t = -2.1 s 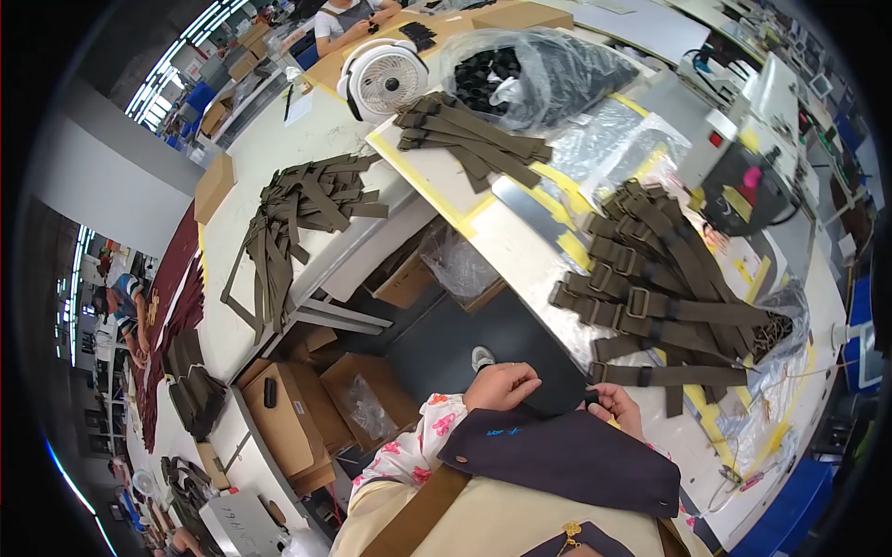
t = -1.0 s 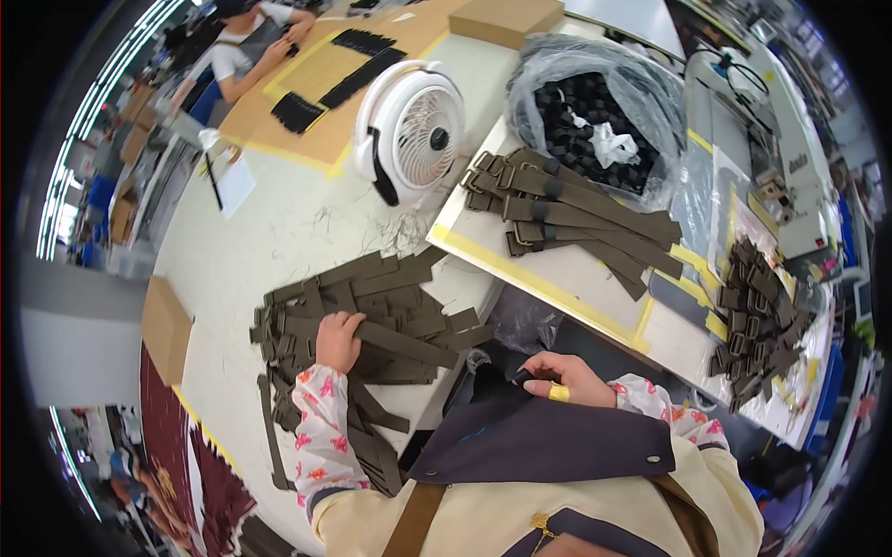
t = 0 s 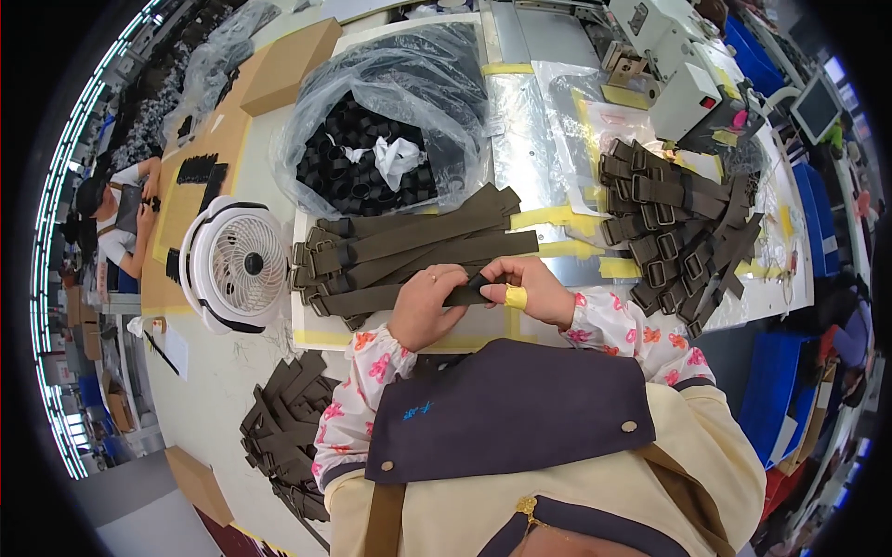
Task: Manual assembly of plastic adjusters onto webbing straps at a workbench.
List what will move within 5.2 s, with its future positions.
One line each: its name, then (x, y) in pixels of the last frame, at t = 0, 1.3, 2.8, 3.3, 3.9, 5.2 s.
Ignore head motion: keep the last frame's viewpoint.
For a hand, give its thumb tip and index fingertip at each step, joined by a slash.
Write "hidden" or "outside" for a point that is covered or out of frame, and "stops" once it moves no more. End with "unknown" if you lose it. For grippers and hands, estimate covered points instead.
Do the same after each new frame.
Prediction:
black loop keeper: (478, 284) (408, 297) hidden hidden hidden hidden
olive webbing strap with buckle: (459, 295) (434, 286) hidden hidden hidden hidden
black loop keeper: hidden hidden (327, 368) (323, 396) (326, 397) (330, 368)
olive webbing strap with buckle: hidden hidden (321, 427) (321, 427) (321, 427) (325, 389)
left hand: (461, 305)/(465, 280) (417, 299)/(408, 291) (320, 385)/(318, 375) (331, 412)/(325, 412) (319, 445)/(309, 432) (315, 394)/(304, 388)
right hand: (485, 291)/(480, 283) (493, 262)/(491, 279) (329, 364)/(307, 366) (312, 408)/(308, 396) (317, 403)/(316, 398) (319, 372)/(325, 362)

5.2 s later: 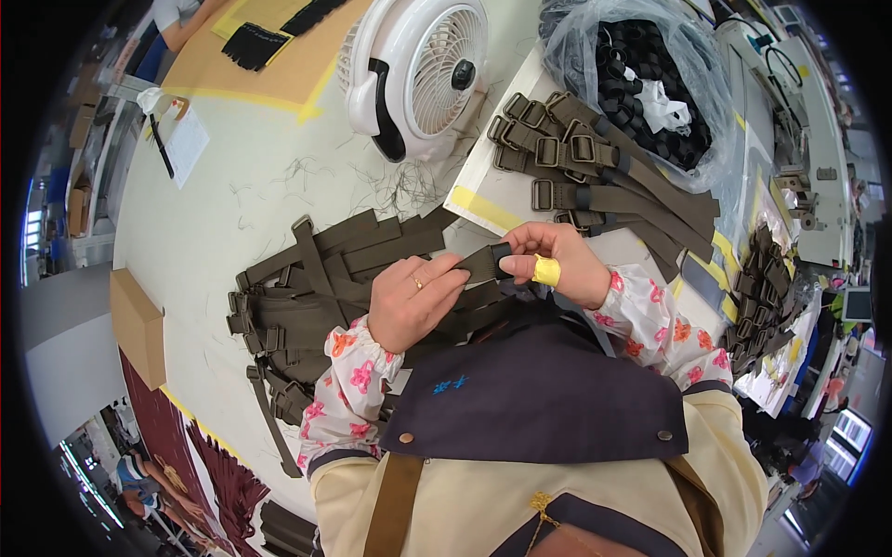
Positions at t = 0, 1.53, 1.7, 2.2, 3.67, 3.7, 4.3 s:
black loop keeper: (502, 259) (610, 164) hidden hidden hidden hidden hidden
olive webbing strap with buckle: (446, 277) (646, 186) hidden hidden hidden hidden hidden
left hand: (453, 283)/(459, 271) (584, 191)/(600, 170) (593, 188)/(596, 173) (646, 301)/(649, 298) (616, 372)/(614, 366) (613, 373)/(611, 367) (365, 357)/(322, 334)
right hand: (506, 262)/(504, 250) (635, 147)/(640, 140) (641, 176)/(653, 172) (672, 303)/(671, 299) (610, 385)/(611, 371) (607, 385)/(606, 371) (520, 351)/(519, 330)

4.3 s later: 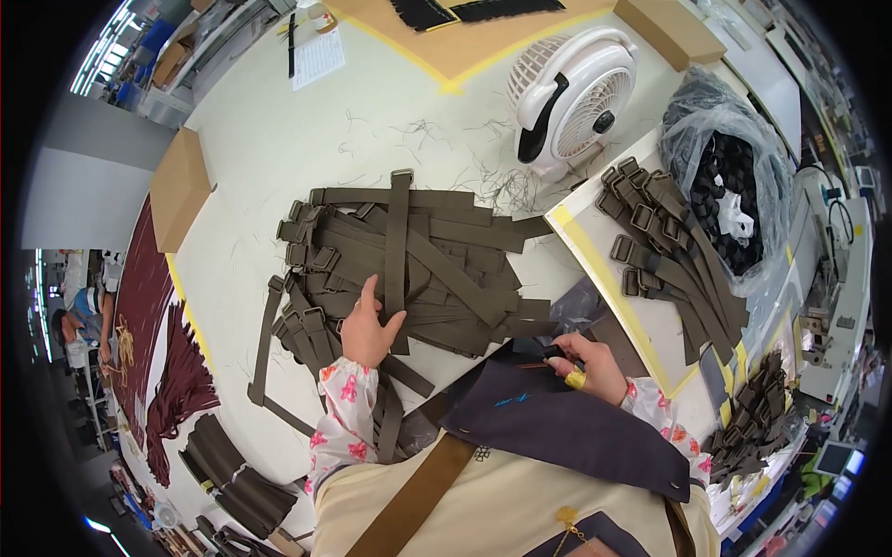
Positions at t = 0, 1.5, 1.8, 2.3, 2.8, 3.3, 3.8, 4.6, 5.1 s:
black loop keeper: (553, 354) (622, 320) (601, 312) (644, 240) (675, 233) hidden hidden hidden hidden
olive webbing strap with buckle: (396, 258) hidden (596, 299) (686, 293) (695, 261) hidden hidden hidden hidden
black loop keeper: hidden hidden hidden hidden hidden hidden (584, 273) (566, 283) (567, 283)
olive webbing strap with buckle: (404, 199) (404, 199) (404, 199) (404, 199) (404, 199) (404, 199) (404, 199) (412, 185) (520, 269)
left hand: (400, 314)/(372, 274) (585, 300)/(599, 305) (606, 329)/(614, 314) (643, 249)/(655, 237) (659, 269)/(688, 251) (610, 267)/(611, 246) (574, 289)/(570, 282) (436, 197)/(467, 173) (525, 288)/(540, 267)
right hand: (551, 363)/(557, 345) (622, 326)/(612, 324) (613, 321)/(589, 331) (723, 354)/(717, 348) (717, 238)/(721, 228) (668, 231)/(674, 214) (576, 285)/(569, 262) (569, 285)/(558, 272) (570, 286)/(560, 271)

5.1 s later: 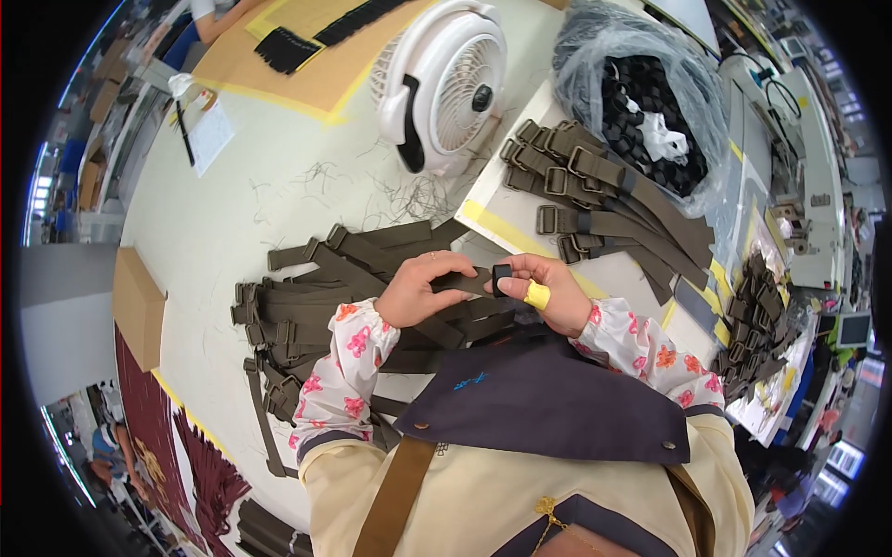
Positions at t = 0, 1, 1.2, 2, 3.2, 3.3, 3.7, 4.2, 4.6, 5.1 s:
black loop keeper: (502, 280) (486, 285) (463, 267) hidden hidden hidden hidden hidden hidden hidden
olive webbing strap with buckle: (453, 281) (455, 286) (442, 268) (639, 200) hidden hidden hidden hidden hidden hidden
black loop keeper: hidden hidden hidden hidden (570, 239) (563, 251) (545, 265) (520, 294) (489, 297) (506, 275)
olive webbing strap with buckle: (390, 264) (390, 264) (390, 264) (390, 264) (390, 264) (390, 264) (390, 264) (395, 271) (476, 292) (495, 275)
left hand: (464, 298)/(470, 273) (480, 300)/(486, 288) (481, 280)/(473, 262) (596, 210)/(622, 180) (565, 258)/(556, 254) (552, 275)/(547, 268) (436, 303)/(450, 282) (434, 312)/(447, 300) (472, 296)/(481, 280) (470, 290)/(483, 281)
right hand: (504, 283)/(492, 270) (492, 279)/(481, 289) (480, 275)/(483, 283) (701, 240)/(707, 213) (580, 249)/(569, 232) (563, 268)/(553, 253) (542, 268)/(543, 264) (523, 304)/(530, 296) (500, 303)/(508, 300) (517, 272)/(522, 275)

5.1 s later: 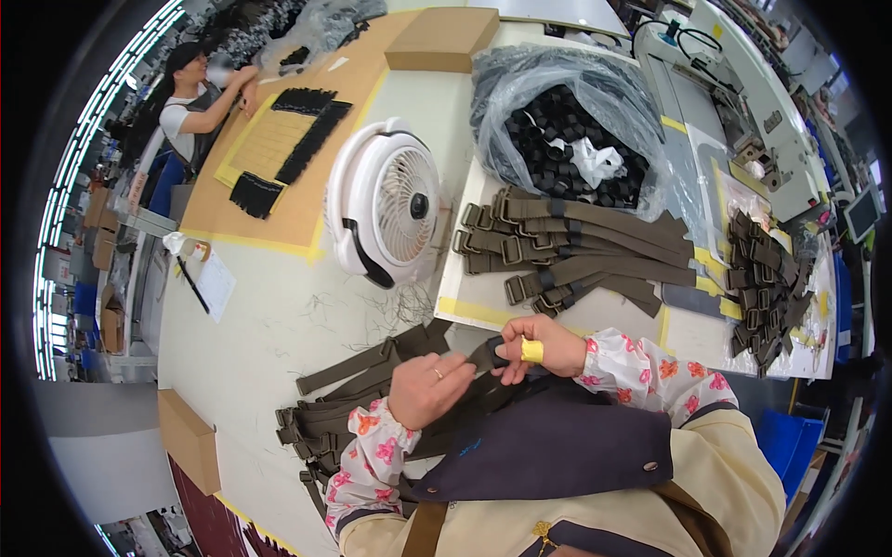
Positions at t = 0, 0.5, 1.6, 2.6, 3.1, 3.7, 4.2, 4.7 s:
black loop keeper: (496, 352) (485, 377) (581, 267) hidden hidden hidden hidden hidden
olive webbing strap with buckle: (474, 362) hidden (599, 265) hidden hidden hidden hidden hidden
black loop keeper: hidden hidden hidden (519, 333) (515, 355) (504, 365) (473, 357) (482, 356)
olive webbing strap with buckle: (360, 362) (360, 362) (360, 362) (360, 362) (367, 363) (346, 364) (419, 378) (444, 371)
left hand: (464, 377)/(469, 369) (516, 395)/(498, 354) (578, 305)/(593, 282) (454, 348)/(447, 340) (412, 353)/(412, 336) (368, 347)/(372, 332) (445, 384)/(438, 370) (446, 381)/(448, 370)
right hand: (498, 351)/(505, 350) (493, 379)/(498, 389) (619, 196)/(625, 193) (515, 330)/(512, 338) (514, 360)/(508, 355) (504, 370)/(499, 360) (475, 356)/(470, 360) (485, 351)/(482, 357)

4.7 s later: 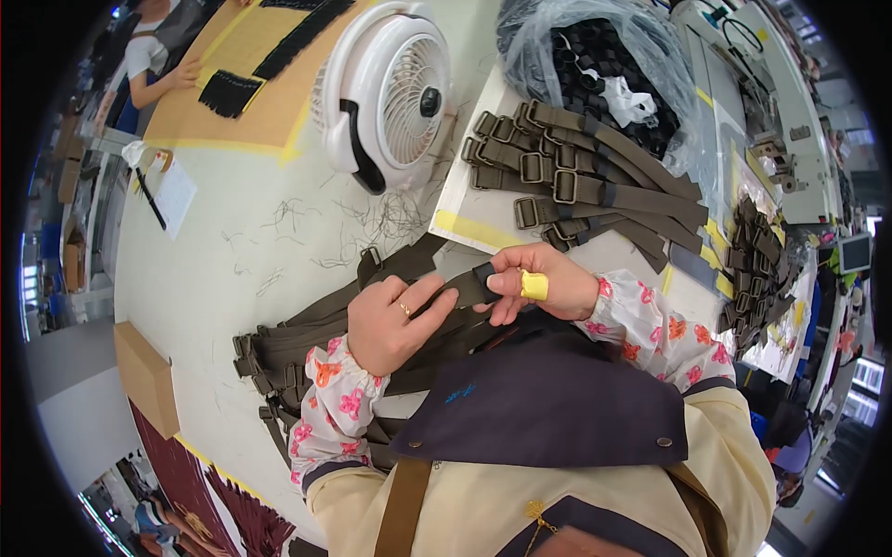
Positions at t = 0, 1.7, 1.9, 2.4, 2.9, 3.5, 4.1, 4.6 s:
black loop keeper: hidden hidden hidden hidden (458, 281) (468, 316) (479, 270) (615, 162)
olive webbing strap with buckle: hidden hidden hidden (375, 340) (389, 337) (428, 336) (512, 261) (593, 201)
left hand: (437, 309)/(445, 295) (487, 310)/(481, 299) (439, 336)/(428, 327) (409, 325)/(399, 318) (441, 320)/(422, 320) (449, 346)/(448, 335) (477, 280)/(462, 262) (554, 183)/(584, 159)
right hand: (492, 275)/(483, 283) (583, 67)/(580, 60) (564, 113)/(548, 104) (566, 358)/(552, 355) (472, 273)/(468, 264) (469, 319)/(457, 311) (620, 245)/(618, 234) (710, 205)/(706, 200)

